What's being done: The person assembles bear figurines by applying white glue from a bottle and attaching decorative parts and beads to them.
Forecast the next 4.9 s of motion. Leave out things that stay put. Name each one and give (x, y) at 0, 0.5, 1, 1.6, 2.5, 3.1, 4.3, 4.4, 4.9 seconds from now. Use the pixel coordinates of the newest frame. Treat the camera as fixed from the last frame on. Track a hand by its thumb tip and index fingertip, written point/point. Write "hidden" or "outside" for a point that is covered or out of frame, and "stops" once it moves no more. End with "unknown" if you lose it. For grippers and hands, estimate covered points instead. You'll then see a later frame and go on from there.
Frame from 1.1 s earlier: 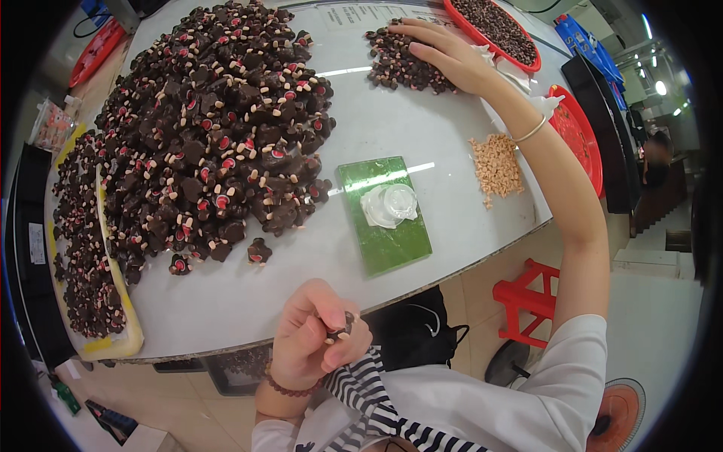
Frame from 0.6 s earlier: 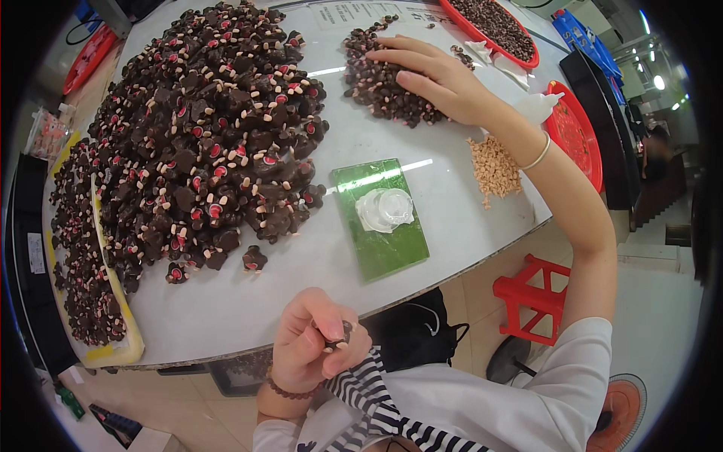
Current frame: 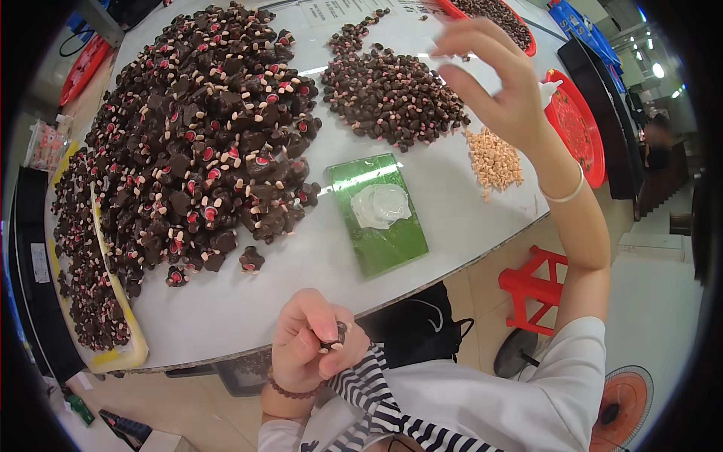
brown bear figurine: (334, 336) (340, 336) (377, 345) (359, 323) (337, 339) (372, 346) hidden hidden hidden
brown bear figurine: (251, 260) (251, 260) (251, 260) (251, 260) (251, 260) (251, 260) (263, 261) (246, 264) (252, 336)
small brown decorative part: hidden (452, 125) (408, 346) (396, 330) (403, 198) (387, 338) hidden hidden hidden
left hand: (296, 337)/(322, 338) (305, 340)/(329, 340) (398, 351)/(405, 328) (399, 334)/(381, 317) (334, 354)/(324, 314) (401, 378)/(379, 320) (267, 267)/(253, 246) (251, 271)/(239, 259) (250, 362)/(213, 322)
right hand: (450, 75)/(436, 54) (472, 128)/(472, 121) (443, 314)/(436, 317) (423, 311)/(421, 307) (432, 207)/(433, 203) (409, 338)/(404, 341) (515, 232)/(521, 227) (530, 212)/(537, 201) (498, 206)/(501, 199)

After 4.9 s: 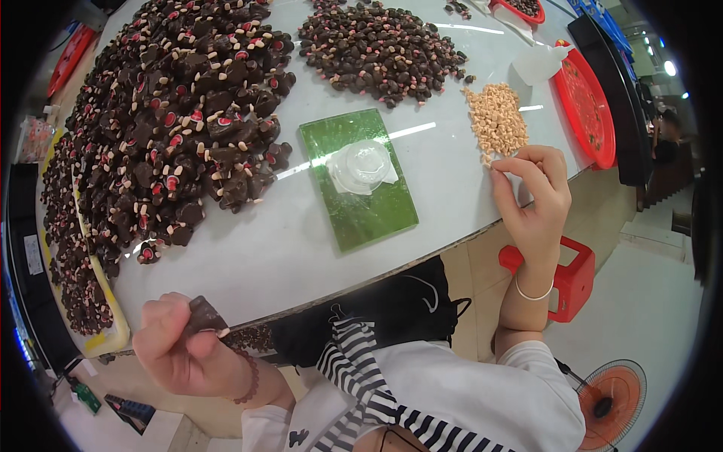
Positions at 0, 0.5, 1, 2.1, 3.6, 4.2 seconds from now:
brown bear figurine: (206, 318) (225, 354) (293, 370) (332, 341) (322, 345) (305, 317)
tiny beige bead: (489, 166) (484, 164) (383, 177) (372, 336) hidden hidden
left hand: (204, 346)/(172, 300) (224, 393)/(206, 327) (315, 400)/(316, 350) (313, 344)/(340, 315) (370, 352)/(365, 324) (376, 317)/(361, 299)
right hand: (502, 175)/(505, 167) (495, 171)/(500, 164) (413, 178)/(404, 166) (366, 326)/(373, 326) (408, 290)/(395, 283) (394, 301)/(384, 292)

